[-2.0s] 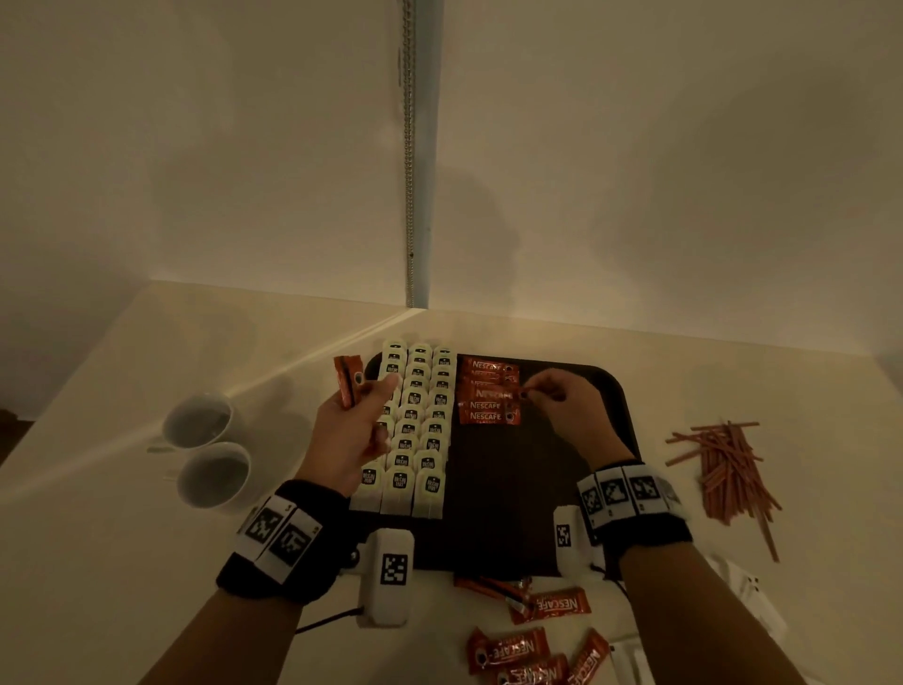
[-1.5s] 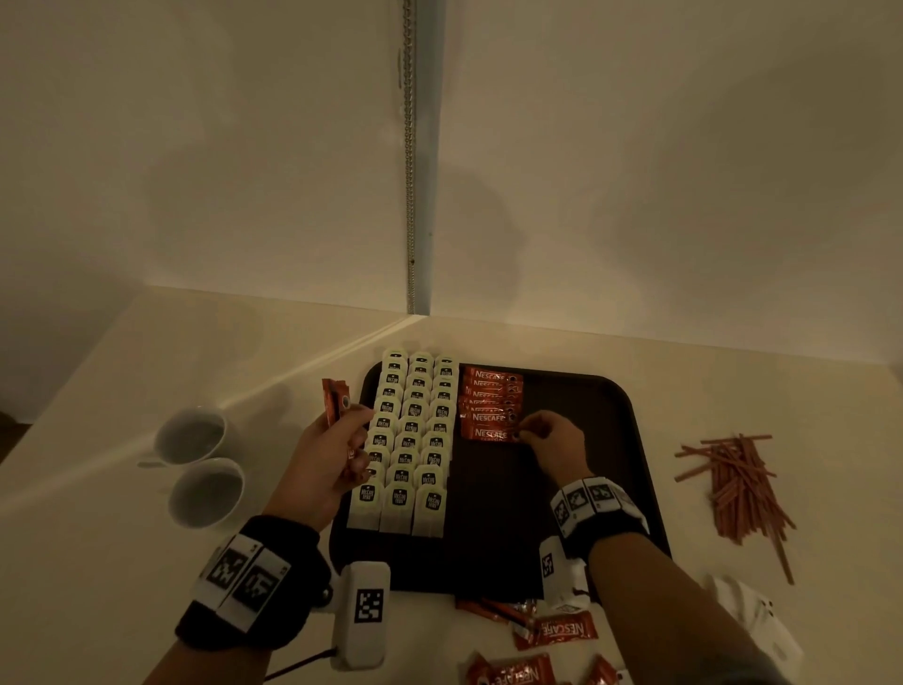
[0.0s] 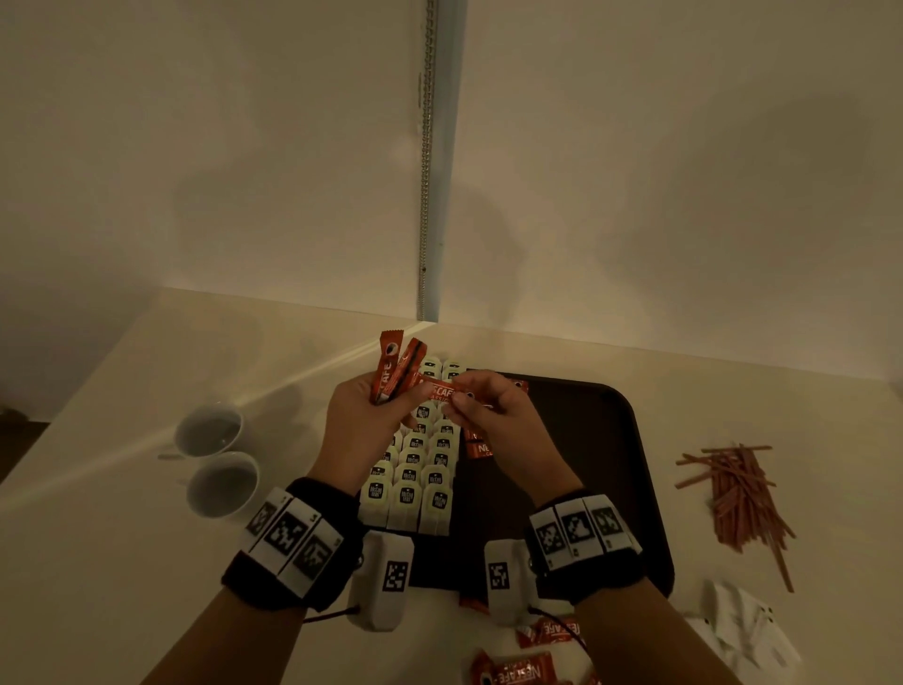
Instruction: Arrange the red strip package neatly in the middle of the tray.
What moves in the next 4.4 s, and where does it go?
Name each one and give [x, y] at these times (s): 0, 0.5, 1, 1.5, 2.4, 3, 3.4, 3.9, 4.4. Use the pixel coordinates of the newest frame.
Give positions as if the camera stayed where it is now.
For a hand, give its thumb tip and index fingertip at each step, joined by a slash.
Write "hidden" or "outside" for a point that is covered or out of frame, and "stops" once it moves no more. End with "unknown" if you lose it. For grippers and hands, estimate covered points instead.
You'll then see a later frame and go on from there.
small bunch of red Nescafe sachets: [397, 367] [366, 383] [313, 436] [313, 439] [328, 454] [335, 454] [390, 419] hidden hidden
red Nescafe sachet: [442, 391] [473, 387] [497, 453] [493, 444] [488, 446] [490, 441] [481, 442] [481, 442] hidden
red Nescafe sachet: hidden hidden hidden hidden hidden hidden hidden [372, 386] [390, 396]
left hand: [428, 382]/[424, 382] [391, 392]/[393, 409] [338, 451]/[344, 457] [334, 454]/[344, 458] [326, 461]/[345, 456] [332, 461]/[352, 456] [395, 419]/[404, 412] [416, 415]/[402, 402] [436, 414]/[434, 396]
right hand: [457, 401]/[452, 387] [506, 399]/[499, 391] [522, 456]/[516, 446] [515, 445]/[516, 435] [504, 453]/[508, 435] [505, 446]/[508, 428] [473, 405]/[473, 400] [461, 422]/[453, 394] [458, 430]/[448, 406]

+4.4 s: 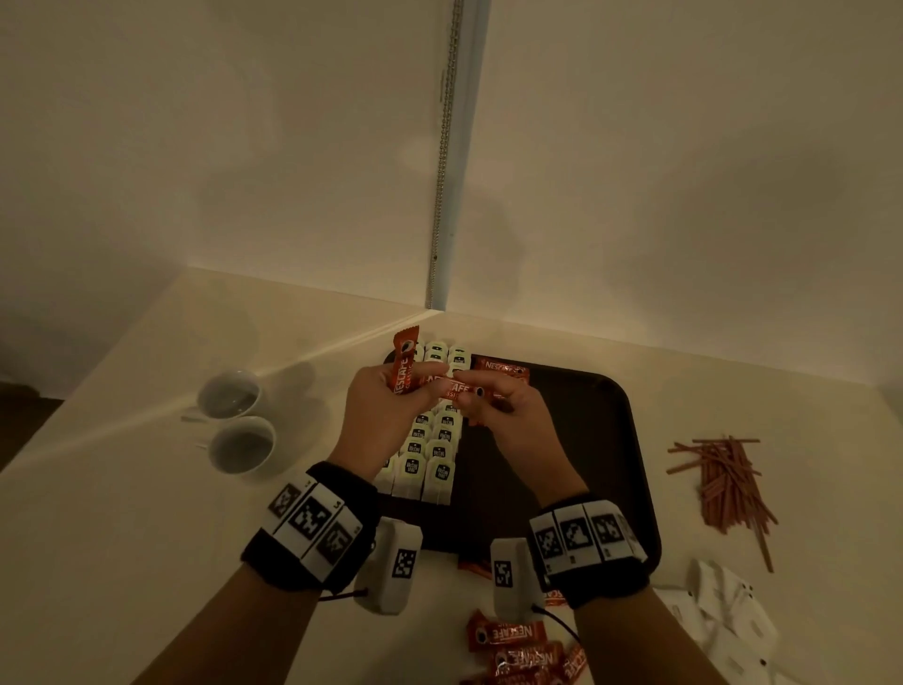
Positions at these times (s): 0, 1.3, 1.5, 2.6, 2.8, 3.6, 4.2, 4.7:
red Nescafe sachet: [451, 387] [493, 427] [494, 428] [494, 426] [494, 426] [494, 426] hidden hidden
red Nescafe sachet: [405, 360] [392, 414] [402, 407] [447, 364] [452, 365] [497, 454] [491, 437] [492, 441]
left hand: [446, 379]/[445, 362] [373, 421]/[402, 408] [398, 426]/[405, 403] [447, 364]/[449, 348] [444, 365]/[444, 347] [295, 513]/[307, 504] [244, 552]/[260, 548] [230, 559]/[247, 552]
right hand: [465, 396]/[456, 375] [521, 426]/[521, 417] [520, 427]/[523, 417] [473, 359]/[462, 347] [482, 358]/[466, 350] [523, 453]/[519, 447] [517, 437]/[517, 427] [520, 425]/[526, 418]

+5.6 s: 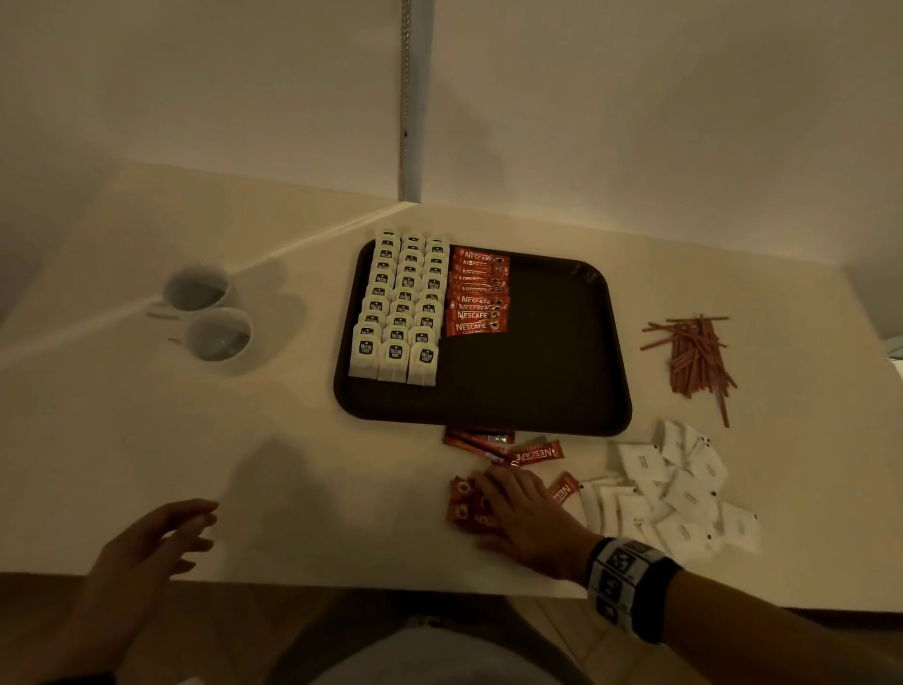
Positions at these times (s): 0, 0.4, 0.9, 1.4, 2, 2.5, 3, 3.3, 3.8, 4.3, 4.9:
large bunch of red Nescafe sachets: [473, 506] [456, 500] [452, 333] [438, 270] [399, 254] [395, 231] [394, 213] [403, 217] [404, 209] [359, 218] [348, 261]
red Nescafe sachet: hidden hidden hidden hidden [443, 260] [470, 224] [475, 228] [486, 222] [478, 213] [487, 263] [474, 313]
red Nescafe sachet: [533, 455] [513, 449] [497, 453] stops
red sachet with dark seam: [477, 446] [449, 461] [455, 453] stops
left hand: [193, 519]/[213, 510] [186, 517]/[205, 508] [314, 374]/[328, 373] [437, 248]/[454, 255] [427, 225]/[433, 235] [441, 243]/[436, 247] [448, 238]/[438, 237] [444, 243]/[439, 241] [444, 226]/[438, 233] [390, 219]/[390, 248] [365, 287]/[360, 267]
right hand: [472, 537]/[474, 473] [469, 508]/[457, 471] [449, 337]/[435, 338] [458, 231]/[420, 281] [446, 271]/[440, 272] [481, 233]/[475, 240] [455, 271]/[479, 195] [473, 250]/[480, 237] [485, 235]/[478, 236] [516, 290]/[506, 283] [499, 329]/[499, 318]

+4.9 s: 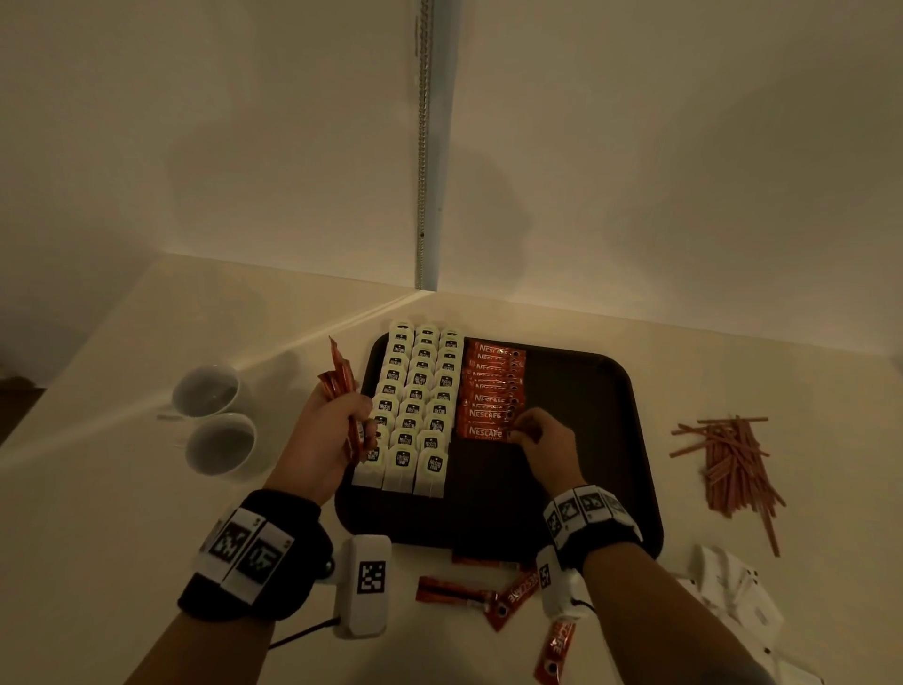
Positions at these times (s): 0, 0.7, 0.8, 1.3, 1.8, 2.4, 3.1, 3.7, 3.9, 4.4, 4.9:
large bunch of red Nescafe sachets: [347, 400] [381, 401] [391, 402] [370, 378] [394, 359] [364, 364] [341, 400] [363, 409] [362, 408] [399, 392] [383, 374]
red Nescafe sachet: hidden hidden hidden [443, 384] [449, 385] [449, 383] [487, 446] [483, 438] [481, 440] [483, 460] [483, 460]
left hand: [368, 410]/[364, 390] [402, 402]/[410, 388] [414, 405]/[418, 398] [407, 372]/[408, 378] [438, 369]/[428, 368] [409, 363]/[409, 371] [364, 393]/[357, 403] [385, 406]/[388, 397] [397, 419]/[396, 402] [436, 411]/[445, 389] [431, 375]/[429, 376]
right hand: [513, 434]/[513, 422] [514, 420]/[518, 415] [500, 390]/[505, 393] [473, 386]/[465, 370] [450, 395]/[441, 365] [486, 389]/[479, 376] [519, 448]/[516, 439] [514, 443]/[516, 433] [512, 443]/[519, 435] [468, 380]/[460, 370] [457, 379]/[454, 369]

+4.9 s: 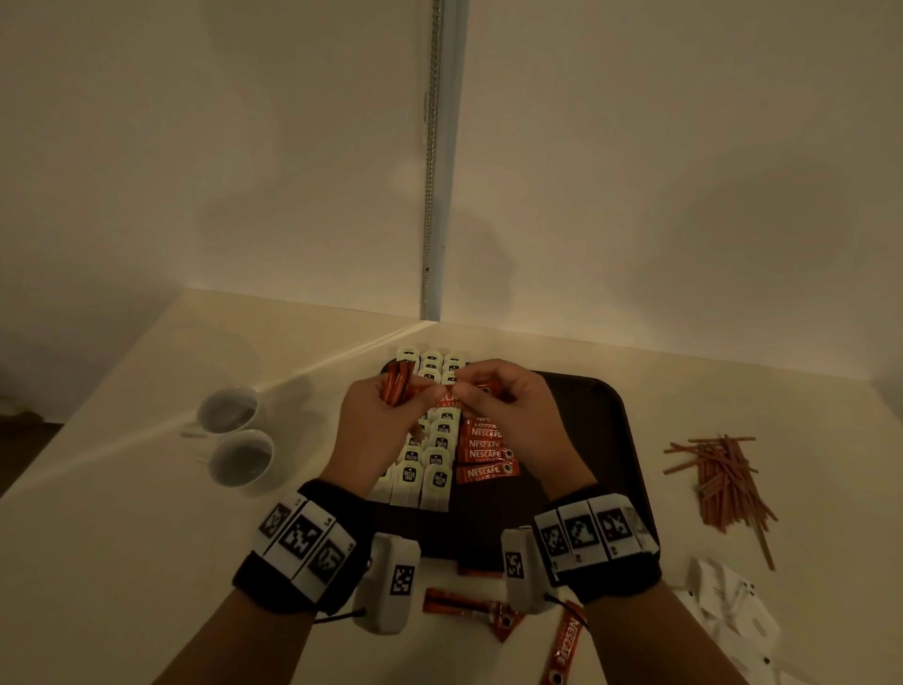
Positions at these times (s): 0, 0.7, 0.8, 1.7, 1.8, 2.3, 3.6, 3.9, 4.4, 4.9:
large bunch of red Nescafe sachets: [397, 383] [338, 414] [321, 429] [293, 452] [292, 451] [303, 460] hidden hidden hidden hidden
red Nescafe sachet: [449, 395] [493, 450] [496, 479] [483, 466] [483, 467] [484, 470] [480, 471] [480, 471] [480, 471] hidden
red Nescafe sachet: hidden hidden hidden hidden hidden hidden [443, 391] [435, 392] [458, 403] [487, 487]
red Nescafe sachet: hidden hidden hidden hidden hidden hidden [384, 371] [380, 369] [368, 373] [347, 425]
left hand: [438, 384]/[437, 385] [375, 408]/[380, 411] [355, 424]/[364, 430] [323, 448]/[336, 453] [323, 449]/[336, 454] [316, 459]/[321, 453] [428, 376]/[422, 379] [421, 371]/[414, 379] [392, 363]/[395, 387] [329, 426]/[360, 427]
right hand: [461, 387]/[458, 378] [525, 444]/[516, 438] [527, 472]/[517, 465] [513, 463]/[507, 456] [512, 465]/[504, 459] [513, 470]/[512, 458] [441, 401]/[436, 372] [459, 401]/[447, 385] [496, 414]/[489, 405] [521, 484]/[518, 476]

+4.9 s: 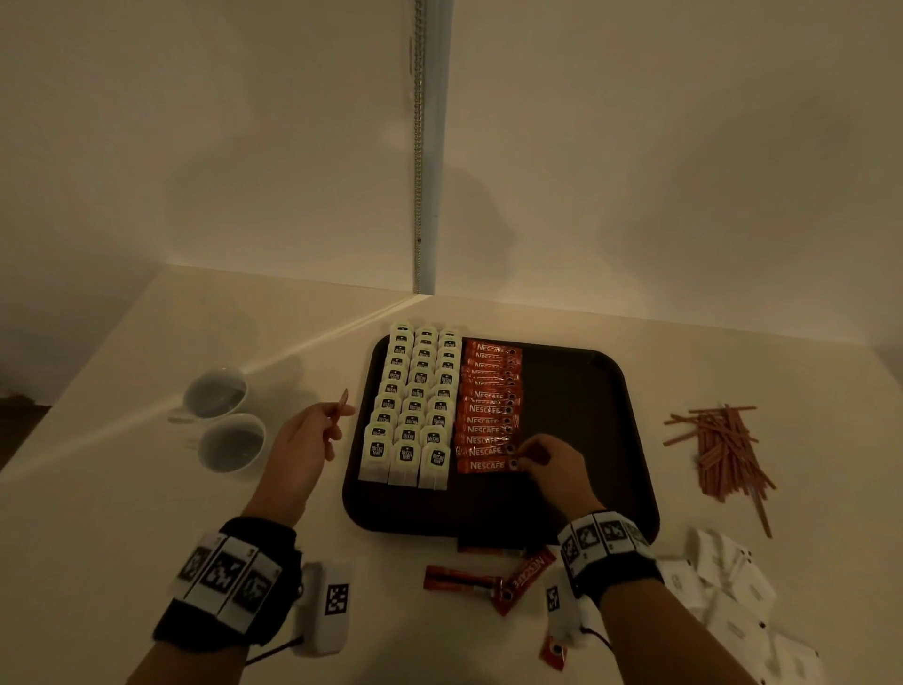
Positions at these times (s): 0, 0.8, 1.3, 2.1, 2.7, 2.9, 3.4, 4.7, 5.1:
red Nescafe sachet: [340, 408] [370, 416] [427, 404] [444, 379] [497, 445] [492, 480] [486, 466] [491, 476] [491, 476]
red Nescafe sachet: [523, 579] [523, 579] [523, 579] [523, 579] [523, 579] [523, 579] [523, 579] [520, 653] [500, 660]
red sachet with dark seam: [463, 580] [463, 580] [463, 580] [463, 580] [463, 580] [463, 580] [463, 580] [493, 570] [492, 578]
left hand: [321, 410]/[354, 410] [369, 427]/[365, 385] [424, 401]/[428, 382] [434, 382]/[435, 362] [365, 458]/[373, 443] [311, 525]/[321, 513] [261, 575]/[276, 565] [475, 575]/[499, 532] [480, 573]/[486, 547]
right hand: [521, 460]/[518, 453] [518, 452]/[521, 444] [472, 394]/[468, 382] [478, 376]/[470, 365] [536, 446]/[529, 438] [524, 479]/[520, 472] [520, 465]/[519, 457] [547, 615]/[510, 564] [553, 608]/[535, 582]

